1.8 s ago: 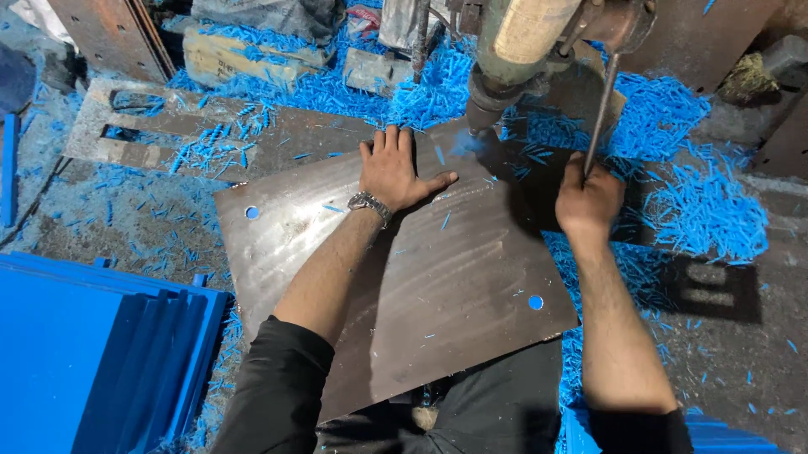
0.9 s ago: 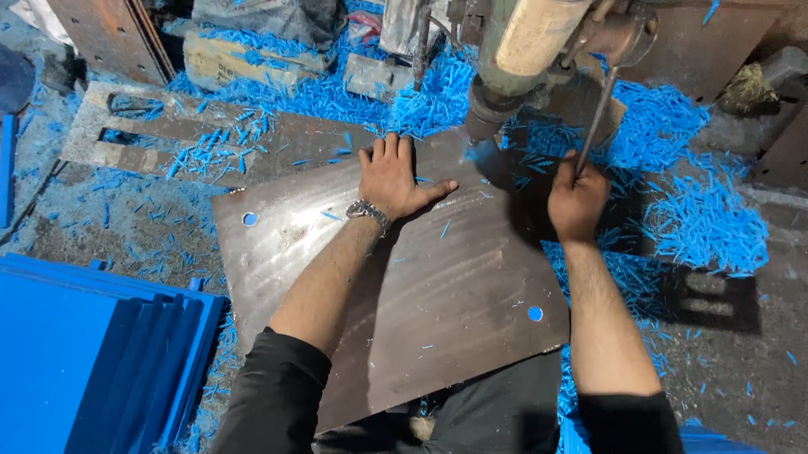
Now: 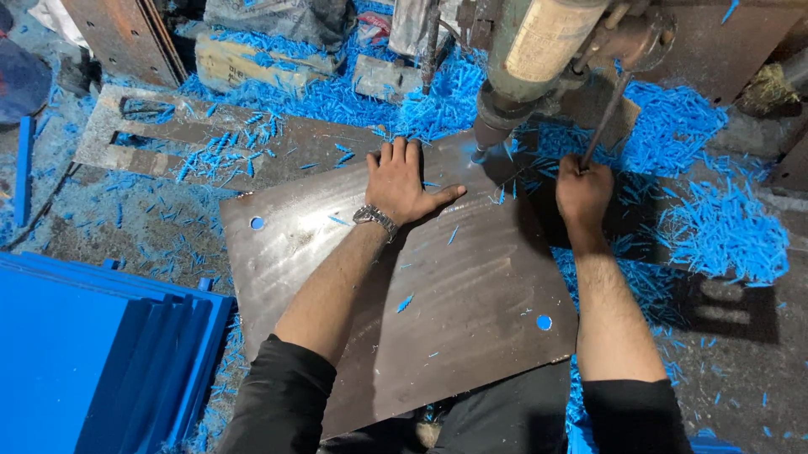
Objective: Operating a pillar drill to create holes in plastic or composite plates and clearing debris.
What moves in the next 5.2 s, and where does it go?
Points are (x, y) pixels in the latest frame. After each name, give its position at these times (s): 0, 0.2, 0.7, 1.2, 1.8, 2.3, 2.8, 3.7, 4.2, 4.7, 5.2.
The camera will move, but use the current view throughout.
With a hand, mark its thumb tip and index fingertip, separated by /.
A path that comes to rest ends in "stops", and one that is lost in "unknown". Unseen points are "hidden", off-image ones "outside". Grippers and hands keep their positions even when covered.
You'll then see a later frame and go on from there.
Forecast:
brown rectangular plate with corner holes: (400, 277) (399, 278) (398, 278) (399, 277) (402, 279) (402, 279) (400, 280) (396, 284) (397, 287) (401, 290) (398, 313)
metal drill feed lever: (603, 122) (602, 118) (600, 114) (596, 104) (595, 94) (594, 85) (588, 81) (596, 83) (594, 101) (620, 143) (606, 114)
left hand: (464, 193)/(416, 146) (463, 195)/(414, 147) (463, 196)/(415, 148) (463, 193)/(416, 147) (463, 192)/(417, 144) (461, 192)/(414, 145) (457, 194)/(409, 147) (458, 197)/(408, 150) (459, 202)/(412, 154) (468, 208)/(421, 161) (444, 200)/(418, 167)
right hand: (570, 159)/(563, 178) (569, 149)/(566, 165) (569, 142)/(565, 153) (575, 116)/(566, 131) (574, 98)/(573, 102) (572, 90)/(582, 85) (571, 70)/(578, 67) (591, 70)/(585, 57) (560, 117)/(577, 120) outside/(782, 64) (380, 365)/(390, 327)

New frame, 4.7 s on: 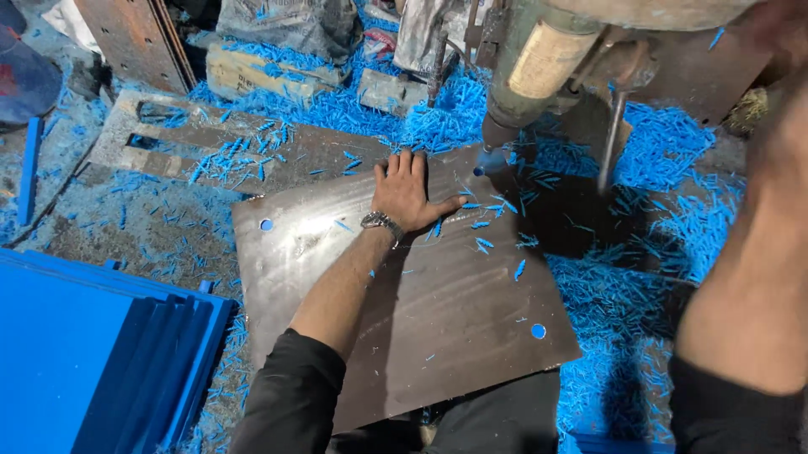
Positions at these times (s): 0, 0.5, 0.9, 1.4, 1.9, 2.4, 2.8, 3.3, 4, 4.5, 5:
brown rectangular plate with corner holes: (401, 281) (397, 302) (395, 299) (386, 311) (379, 306) (298, 310) (318, 304) (344, 322) (400, 287) stops
metal drill feed lever: (612, 139) (593, 120) stops
left hand: (466, 201)/(421, 157) (443, 194)/(418, 162) (304, 248)/(295, 235) (321, 397)/(288, 365) (290, 385)/(268, 356) (166, 312)/(148, 312) (192, 315)/(195, 318) (218, 311)/(221, 309) (280, 263)/(281, 263) (287, 256)/(288, 260) (286, 257)/(287, 261)
right hand: outside/(758, 62) (380, 350)/(390, 313) (314, 270)/(320, 248) (581, 296)/(605, 286) (508, 360)/(535, 379) (426, 408)/(437, 393) (465, 353)/(484, 348) (495, 408)/(500, 397) (546, 378)/(544, 377) (542, 372)/(543, 371) (544, 370)/(546, 369)

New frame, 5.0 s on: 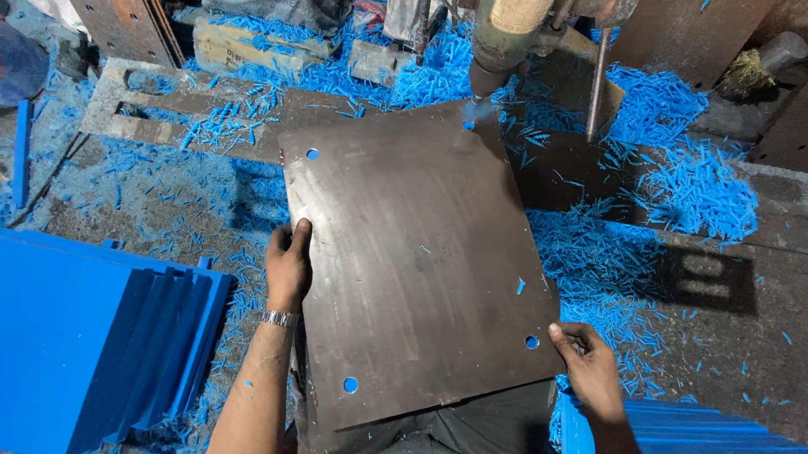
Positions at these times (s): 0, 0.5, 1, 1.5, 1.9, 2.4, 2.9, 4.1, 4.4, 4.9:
metal drill feed lever: (597, 84) (597, 84) (597, 84) (687, 53) (649, 96) (634, 100) (630, 103) (615, 102) (610, 102) (609, 107)
left hand: (304, 225)/(303, 232) (342, 200)/(308, 176) (460, 158)/(423, 115) (459, 153)/(418, 110) stops
right hand: (553, 332)/(554, 332) (557, 318)/(575, 317) unknown

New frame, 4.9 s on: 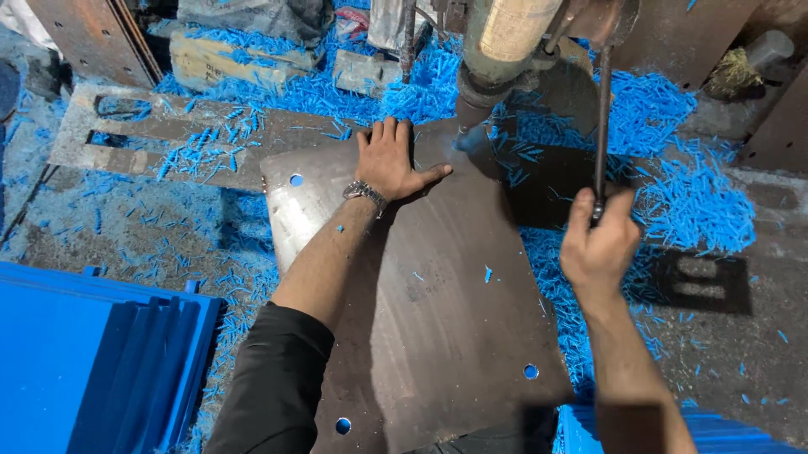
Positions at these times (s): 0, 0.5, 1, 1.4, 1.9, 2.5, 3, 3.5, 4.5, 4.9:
metal drill feed lever: (602, 130) (596, 128) (596, 129) (590, 129) (587, 129) (577, 120) (576, 111) (572, 108) stops
right hand: (587, 193)/(595, 201) (577, 190)/(588, 194) (573, 190)/(587, 190) (563, 187)/(578, 188) (551, 188)/(575, 194) (540, 180)/(572, 183) (542, 170)/(574, 168) (537, 169)/(567, 169) (532, 149)/(564, 141) (532, 145)/(563, 135)

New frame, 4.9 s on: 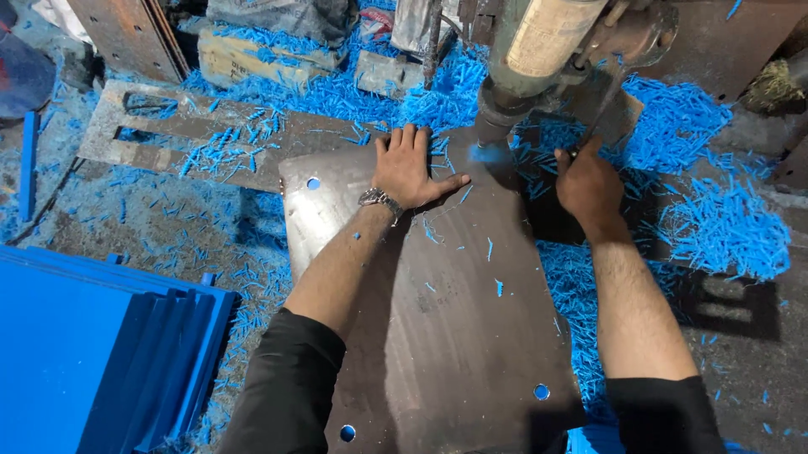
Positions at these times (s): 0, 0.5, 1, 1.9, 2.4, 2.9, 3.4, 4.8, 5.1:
metal drill feed lever: (600, 111) (602, 102) (597, 99) (595, 87) (597, 85) (599, 78) (596, 73) hidden hidden
right hand: (560, 154)/(594, 145) (565, 141)/(600, 129) (561, 127)/(601, 114) (566, 102)/(612, 86) (570, 107)/(610, 85) (574, 106)/(607, 79) (574, 68)/(589, 65) (612, 33)/(593, 51) (644, 11)/(590, 11)

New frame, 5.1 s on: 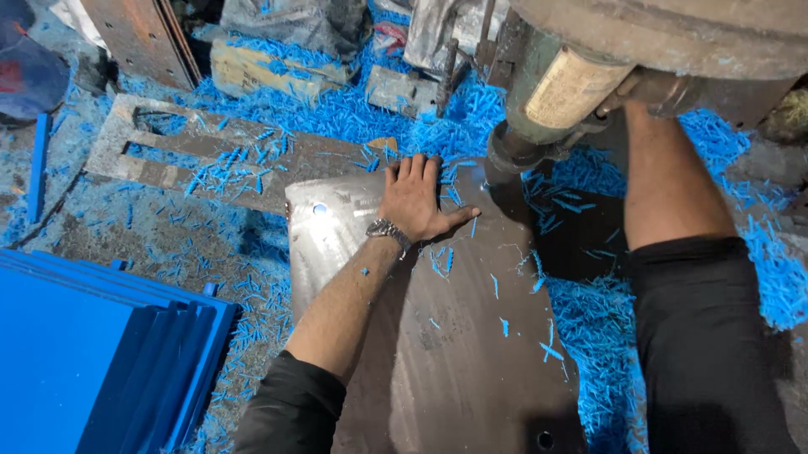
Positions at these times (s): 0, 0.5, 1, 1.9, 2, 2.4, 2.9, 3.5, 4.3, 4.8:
brown rectangular plate with corner holes: (431, 324) (426, 331) (426, 337) (415, 409) (414, 418) (427, 412) (365, 370) (362, 389) (384, 350) (394, 330)
metal drill feed lever: hidden (625, 168) (633, 186) (666, 254) stops
left hand: (475, 211)/(438, 160) (472, 212)/(427, 159) (477, 229)/(435, 174) (570, 343)/(550, 271) (624, 438)/(614, 375) outside outside (184, 441)/(144, 439) (234, 365)/(222, 345) (248, 344)/(235, 329)
right hand: (668, 37)/(611, 33) (579, 228)/(604, 229) unknown

